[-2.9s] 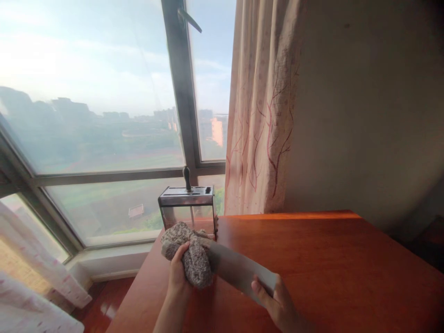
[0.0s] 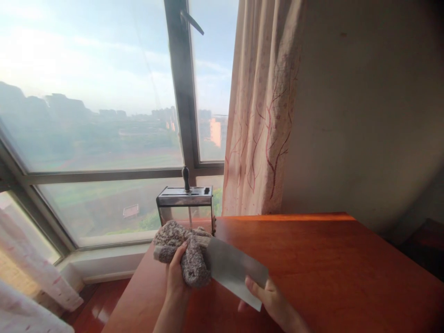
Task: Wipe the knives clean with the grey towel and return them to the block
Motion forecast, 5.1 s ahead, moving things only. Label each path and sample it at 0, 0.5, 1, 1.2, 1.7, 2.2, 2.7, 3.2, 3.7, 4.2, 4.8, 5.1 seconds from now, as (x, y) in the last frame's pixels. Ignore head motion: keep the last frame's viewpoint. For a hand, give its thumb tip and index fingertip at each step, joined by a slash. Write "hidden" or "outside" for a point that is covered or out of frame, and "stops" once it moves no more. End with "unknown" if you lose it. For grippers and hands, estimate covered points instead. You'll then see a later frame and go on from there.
grey knitted towel: hidden (179, 253) (214, 263) (219, 265) (205, 258) (216, 264) (204, 259) (210, 259) (196, 259) (198, 258) (210, 260) (217, 266)
cleaver with black handle: (222, 259) (227, 258) (233, 255) (235, 253) (225, 253) (226, 246) (223, 253) (221, 247) (213, 252) (215, 251) (225, 253) (232, 257)
clear knife block with metal top: (186, 211) (186, 211) (186, 211) (186, 211) (186, 211) (186, 211) (186, 211) (186, 211) (186, 211) (190, 212) (225, 219) (239, 219)
right hand: (247, 277)/(239, 293) (261, 269)/(259, 282) (251, 278)/(251, 278) (251, 277)/(247, 275) (244, 284)/(243, 321) (243, 282)/(242, 317) (243, 284)/(242, 321) (243, 292)/(242, 307) (217, 210)/(215, 198) (212, 201)/(210, 197) (250, 205)/(245, 200) (265, 206)/(258, 202)

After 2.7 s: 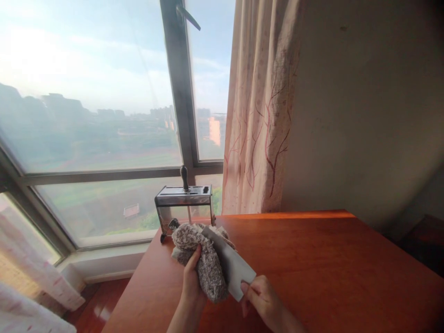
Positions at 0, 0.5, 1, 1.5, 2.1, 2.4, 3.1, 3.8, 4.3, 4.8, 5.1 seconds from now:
grey knitted towel: (203, 258) (208, 258) (195, 259) (197, 258) (209, 259) (216, 265) (227, 271) (235, 278) (229, 274) stops
cleaver with black handle: (222, 253) (220, 246) (213, 251) (215, 250) (225, 252) (233, 255) (244, 256) (243, 207) (228, 168) (224, 171) (224, 173)
clear knife block with metal top: (185, 210) (185, 210) (185, 210) (189, 211) (224, 218) (238, 218) stops
left hand: (205, 247)/(209, 242) (210, 249)/(214, 244) (198, 249)/(204, 240) (200, 248)/(206, 243) (214, 251)/(212, 245) (222, 254)/(219, 247) (233, 261)/(228, 246) (241, 268)/(238, 253) (231, 260)/(231, 253) stops
right hand: (242, 283)/(241, 320) (242, 291)/(241, 306) (216, 209)/(213, 197) (211, 200)/(209, 196) (249, 203)/(244, 199) (264, 205)/(257, 200) (224, 214)/(224, 203) (233, 162)/(232, 153) (217, 124)/(218, 111) (209, 129)/(210, 118) (213, 125)/(214, 114)

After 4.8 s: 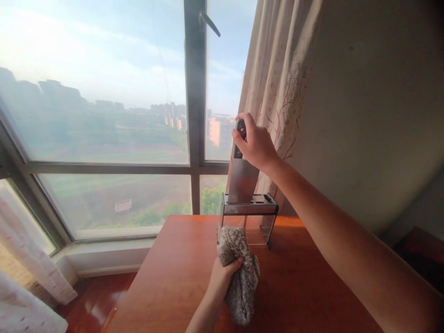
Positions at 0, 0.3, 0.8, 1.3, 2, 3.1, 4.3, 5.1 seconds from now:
grey knitted towel: (239, 271) (239, 272) (239, 272) (240, 273) (244, 273) (237, 267) (231, 267) (217, 258)
cleaver with black handle: (243, 171) (243, 173) (239, 178) (235, 207) (236, 214) stops
honing steel with black handle: (252, 195) (252, 195) (252, 195) hidden hidden (249, 196) (291, 198) (244, 246)
left hand: (243, 258)/(240, 251) (243, 259)/(240, 252) (243, 259)/(240, 252) (244, 260)/(241, 252) (245, 260)/(244, 251) (231, 253)/(242, 248) (217, 253)/(229, 247) (208, 247)/(216, 236)
right hand: (234, 131)/(234, 121) (239, 128)/(239, 118) (232, 141)/(230, 129) (231, 176)/(233, 169) (238, 183)/(237, 172) (249, 182)/(250, 170) (311, 161)/(312, 155) (269, 255)/(270, 256)

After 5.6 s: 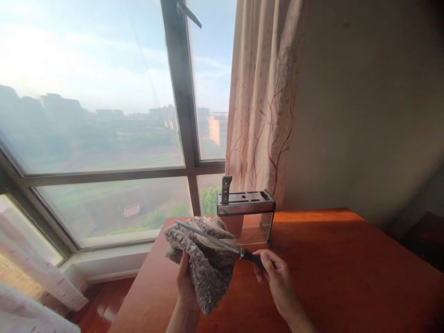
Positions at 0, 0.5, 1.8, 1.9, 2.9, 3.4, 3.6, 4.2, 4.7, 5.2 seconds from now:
grey knitted towel: (204, 259) (200, 256) (212, 257) (211, 257) (210, 257) (210, 256) (223, 263) (214, 260) (200, 252) (222, 261)
honing steel with black handle: (230, 248) (228, 252) (226, 258) (226, 258) (228, 258) (230, 259) (231, 260) (228, 258) (239, 256) (231, 259)
left hand: (188, 252)/(199, 242) (185, 248)/(195, 239) (220, 249)/(213, 242) (218, 249)/(213, 242) (215, 250)/(213, 241) (215, 249)/(211, 241) (229, 256)/(222, 248) (220, 251)/(215, 245) (204, 244)/(201, 238) (229, 254)/(222, 245)
right hand: (262, 253)/(254, 258) (260, 257)/(252, 262) (251, 273)/(245, 263) (253, 273)/(246, 263) (253, 275)/(249, 267) (258, 267)/(252, 269) (257, 264)/(251, 272) (253, 270)/(250, 265) (269, 255)/(267, 263) (255, 264)/(252, 269)

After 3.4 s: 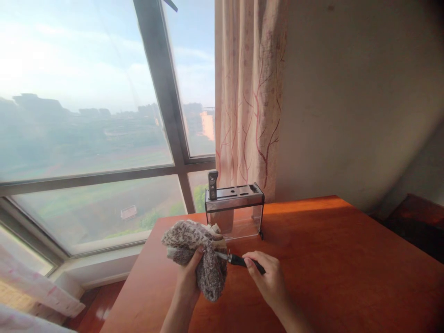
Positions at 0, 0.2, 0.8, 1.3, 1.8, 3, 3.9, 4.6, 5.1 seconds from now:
grey knitted towel: (199, 253) (212, 259) (204, 257) (189, 251) (212, 258) (181, 248) (183, 246) (181, 250) hidden
honing steel with black handle: (219, 255) (220, 256) (217, 254) (228, 251) (221, 255) (242, 248) (243, 248) (237, 247) (232, 249)
left hand: (204, 246)/(201, 239) (218, 252)/(212, 244) (209, 248)/(205, 242) (192, 243)/(190, 236) (218, 250)/(212, 241) (187, 241)/(182, 243) (189, 241)/(184, 242) (177, 239)/(184, 232) unknown
right hand: (246, 261)/(241, 262) (245, 258)/(240, 265) (242, 264)/(239, 259) (257, 248)/(256, 256) (244, 257)/(241, 263) (272, 240)/(273, 237) (273, 239)/(274, 241) (266, 239)/(266, 242) (258, 244)/(257, 248)

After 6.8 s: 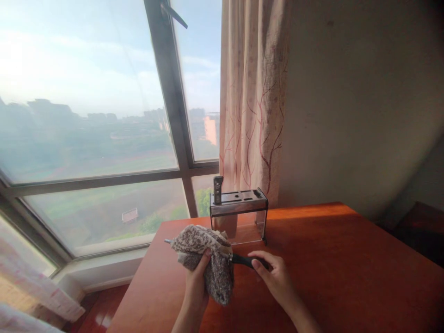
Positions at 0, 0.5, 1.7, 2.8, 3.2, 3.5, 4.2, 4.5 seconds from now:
left hand: (210, 250)/(208, 242) (219, 252)/(215, 246) (209, 248)/(206, 242) (216, 250)/(213, 244) (217, 251)/(212, 244) (207, 248)/(205, 242) (212, 249)/(209, 243) (218, 252)/(213, 245)

